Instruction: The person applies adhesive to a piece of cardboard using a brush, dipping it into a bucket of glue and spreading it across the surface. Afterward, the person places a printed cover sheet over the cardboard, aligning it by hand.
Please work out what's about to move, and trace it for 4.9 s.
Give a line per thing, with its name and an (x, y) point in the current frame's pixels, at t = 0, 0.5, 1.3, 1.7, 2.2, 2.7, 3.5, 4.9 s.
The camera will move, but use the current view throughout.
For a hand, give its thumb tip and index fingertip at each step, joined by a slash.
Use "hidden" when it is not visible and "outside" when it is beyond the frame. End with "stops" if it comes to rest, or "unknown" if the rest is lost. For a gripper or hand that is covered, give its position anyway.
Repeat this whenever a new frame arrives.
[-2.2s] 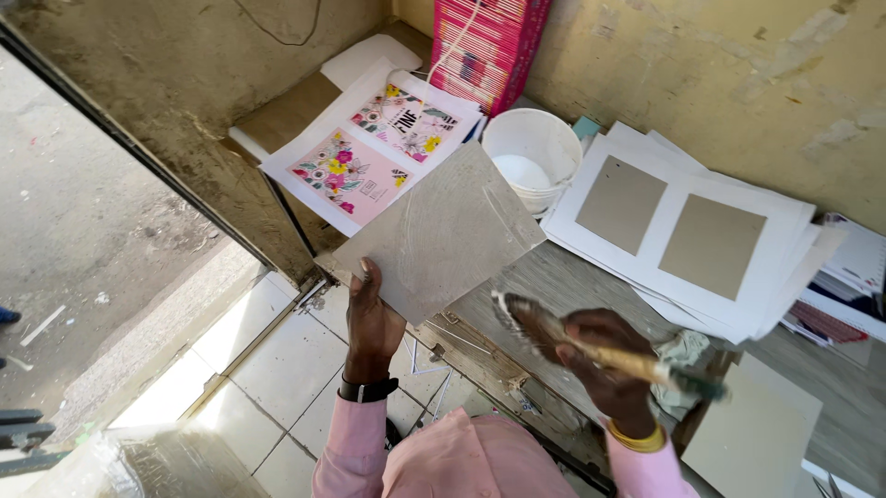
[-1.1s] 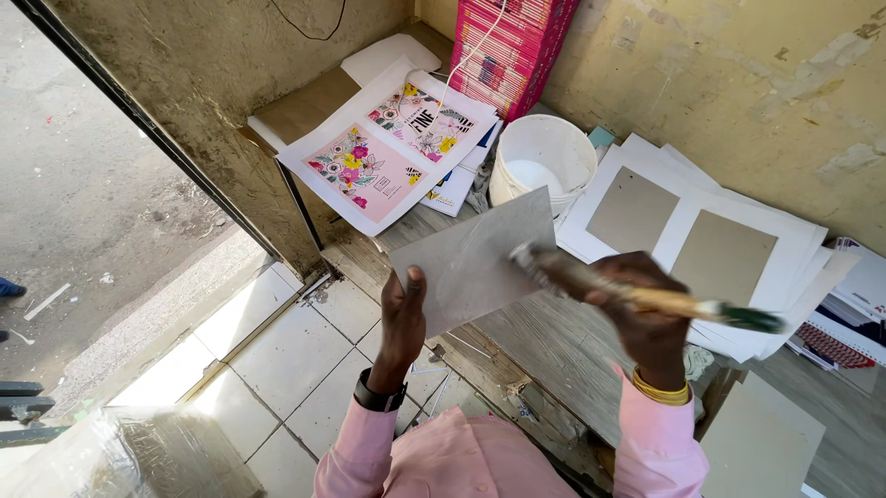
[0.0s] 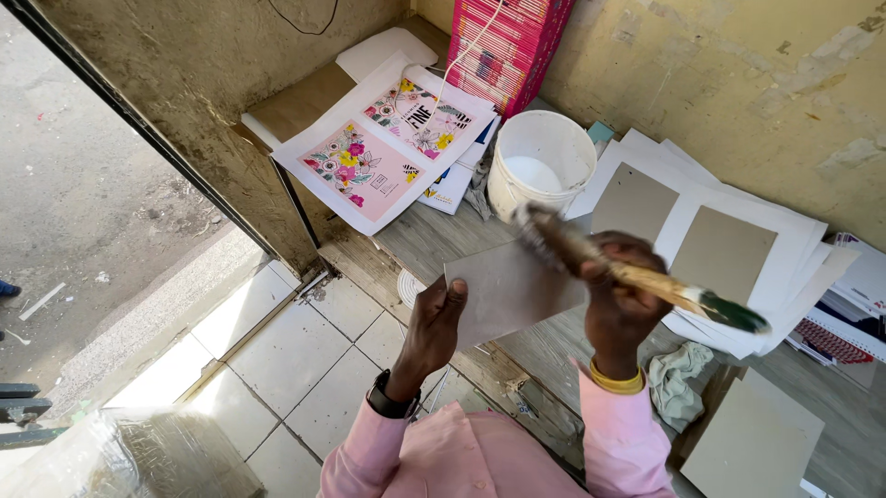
grey cardboard piece: (509, 288) (459, 222) (448, 195) (426, 183) (471, 182) (450, 189) (391, 264) (379, 225)
wide wooden glue brush: (623, 273) (524, 354) (552, 347) (537, 326) (569, 261) (548, 267) (482, 304) (530, 249)
left hand: (456, 287)/(471, 307) (386, 260)/(410, 244) (417, 271)/(422, 274) (409, 267)/(417, 263) (445, 280)/(452, 276) (427, 284)/(437, 286) (375, 351)/(399, 292) (358, 287)/(367, 278)
right hand: (590, 274)/(614, 273) (511, 370)/(503, 364) (548, 370)/(523, 360) (539, 354)/(519, 342) (567, 248)/(588, 249) (544, 260)/(572, 267) (463, 323)/(461, 327) (525, 267)/(546, 255)

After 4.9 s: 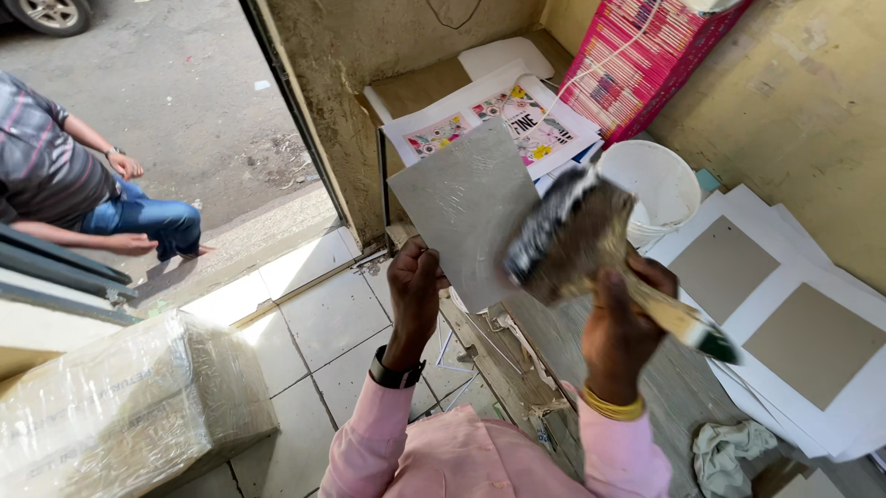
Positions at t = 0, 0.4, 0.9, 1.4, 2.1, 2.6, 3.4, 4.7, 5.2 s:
grey cardboard piece: (471, 212) (441, 190) (451, 187) (435, 202) (429, 233) (443, 235) (469, 238) (487, 248) (527, 258)
wide wooden glue brush: (616, 270) (587, 300) (583, 298) (581, 277) (628, 196) (672, 195) (659, 237) (618, 268) (677, 254)
left hand: (436, 263)/(446, 258) (413, 260)/(413, 258) (427, 258)/(424, 251) (414, 264)/(409, 258) (404, 293)/(398, 280) (419, 298)/(417, 283) (445, 296)/(446, 292) (461, 296)/(464, 309) (484, 300)/(487, 311)
right hand: (606, 285)/(631, 279) (577, 315)/(586, 314) (580, 315)/(591, 318) (587, 293)/(610, 286) (618, 197)/(643, 186) (661, 210)/(666, 198) (683, 238)/(678, 227) (621, 268)/(643, 266) (658, 263)/(677, 277)

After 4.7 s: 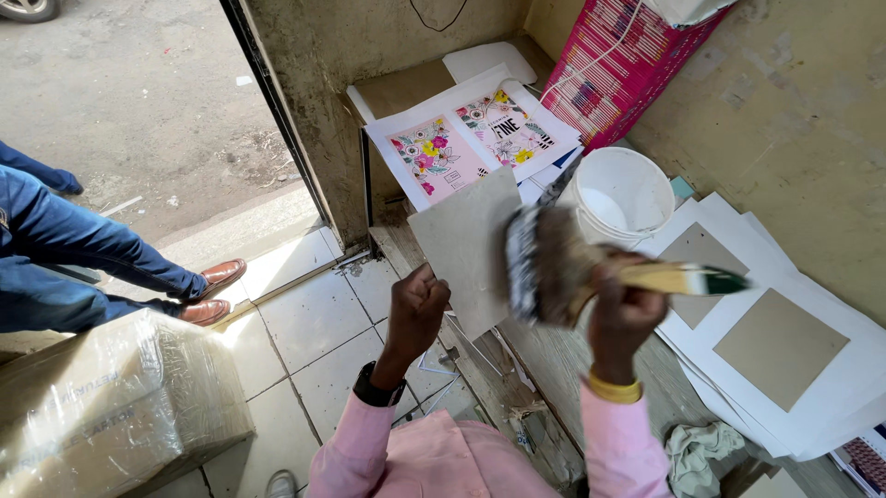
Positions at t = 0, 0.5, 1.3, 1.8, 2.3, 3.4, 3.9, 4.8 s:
grey cardboard piece: (471, 249) (510, 259) (512, 224) (508, 231) (527, 269) (524, 284) (527, 287) (481, 218)
wide wooden glue brush: (598, 271) (655, 258) (654, 318) (626, 359) (719, 258) (665, 266) (685, 250) (607, 340)
left hand: (444, 296)/(446, 310) (467, 301)/(469, 312) (479, 278)/(467, 297) (469, 279)/(465, 298) (480, 303)/(474, 323) (478, 310)/(469, 328) (481, 314)/(466, 331) (448, 270)/(434, 291)
right hand: (601, 272)/(623, 270) (637, 267)/(654, 281) (636, 359)/(626, 353) (637, 380)/(612, 373) (707, 258)/(730, 264) (669, 264)/(677, 269) (685, 248)/(699, 250) (603, 366)/(601, 360)

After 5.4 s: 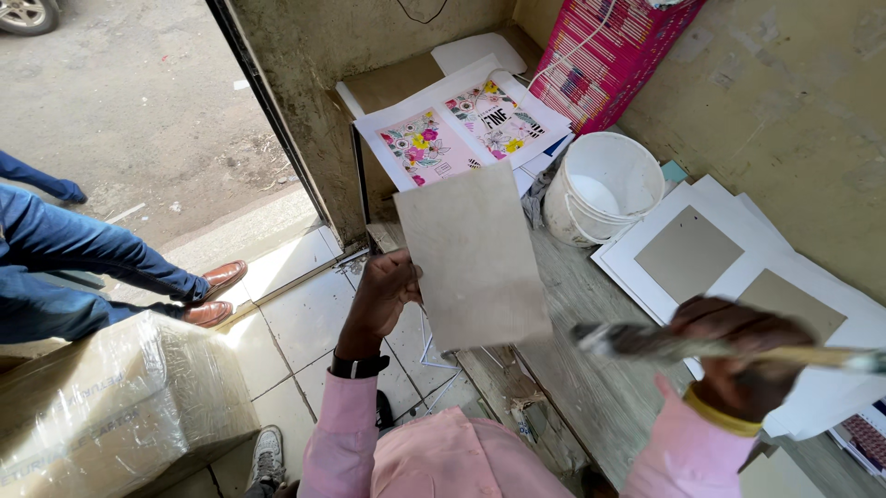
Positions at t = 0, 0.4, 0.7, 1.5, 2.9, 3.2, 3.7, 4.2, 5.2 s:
grey cardboard piece: (472, 257) (494, 276) (454, 229) (444, 196) (460, 244) (452, 202) (476, 261) (453, 251) (483, 203)
wide wooden glue brush: (706, 346) (684, 276) (683, 351) (568, 356) (654, 231) (503, 283) (642, 197) (648, 156) (641, 177)
left hand: (421, 282)/(429, 283) (437, 289)/(454, 280) (405, 263)/(392, 276) (408, 259)/(410, 240) (408, 270)/(416, 247) (399, 243)/(404, 225) (418, 267)/(431, 266) (413, 274)/(417, 259) (445, 238)/(442, 239)
right hand: (741, 365)/(731, 358) (682, 298)/(684, 292) (670, 376)/(670, 356) (553, 378)/(554, 378) (662, 232)/(675, 242) (502, 280)/(519, 278) (629, 191)/(652, 202) (645, 175)/(637, 163) (526, 246)/(518, 249)

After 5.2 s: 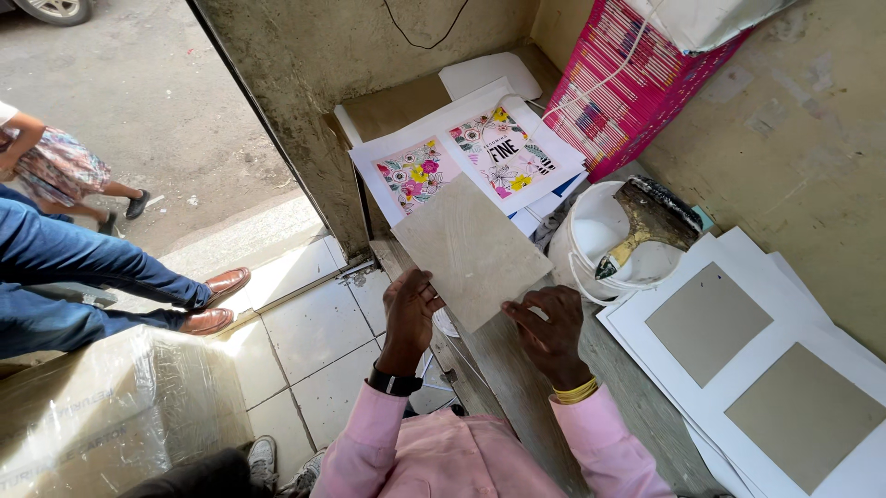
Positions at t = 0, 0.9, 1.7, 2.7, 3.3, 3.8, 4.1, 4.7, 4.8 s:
grey cardboard piece: (471, 252) (569, 233) (611, 314) outside outside outside outside outside outside
floral printed cover sheet: (465, 159) (456, 168) (462, 151) (442, 343) outside (654, 467) (640, 463) (625, 452) (624, 452)
left hand: (430, 283)/(428, 284) (390, 247)/(422, 226) (389, 155)/(396, 151) (425, 289)/(429, 272) (855, 447)/(885, 471) (703, 441)/(758, 401) (654, 390)/(627, 334) (632, 381)/(652, 371) (624, 382)/(652, 372)
right hand: (513, 307)/(503, 313) (622, 282)/(608, 291) (657, 403)/(646, 389) outside outside outside outside outside outside

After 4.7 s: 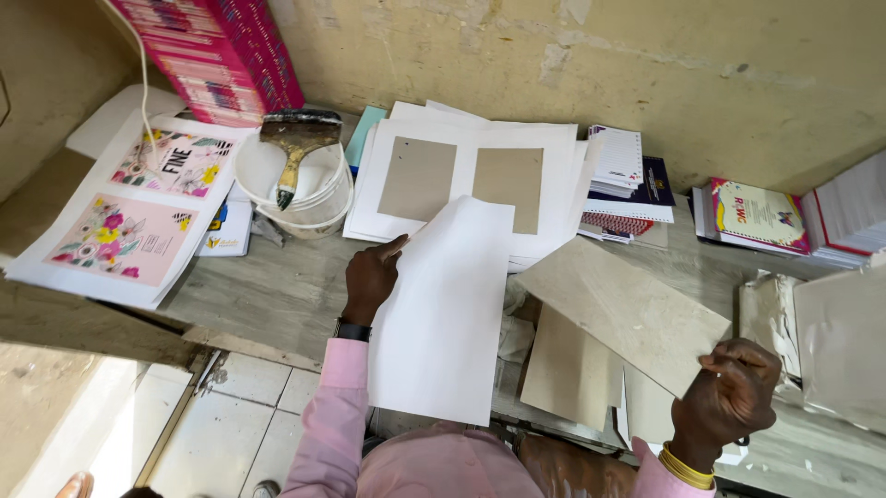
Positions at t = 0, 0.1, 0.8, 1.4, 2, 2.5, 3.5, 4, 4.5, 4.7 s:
grey cardboard piece: (624, 313) (613, 320) (475, 350) (293, 486) outside outside hidden hidden hidden hidden
floral printed cover sheet: (440, 311) (435, 312) (269, 151) outside hidden hidden hidden hidden hidden hidden
left hand: (398, 261)/(406, 242) (389, 266)/(400, 243) (122, 236)/(141, 238) outside unknown
right hand: (715, 356)/(705, 371) (706, 350)/(706, 365) (544, 308)/(548, 300) (370, 384)/(372, 371) (119, 389)/(92, 381) outside unknown

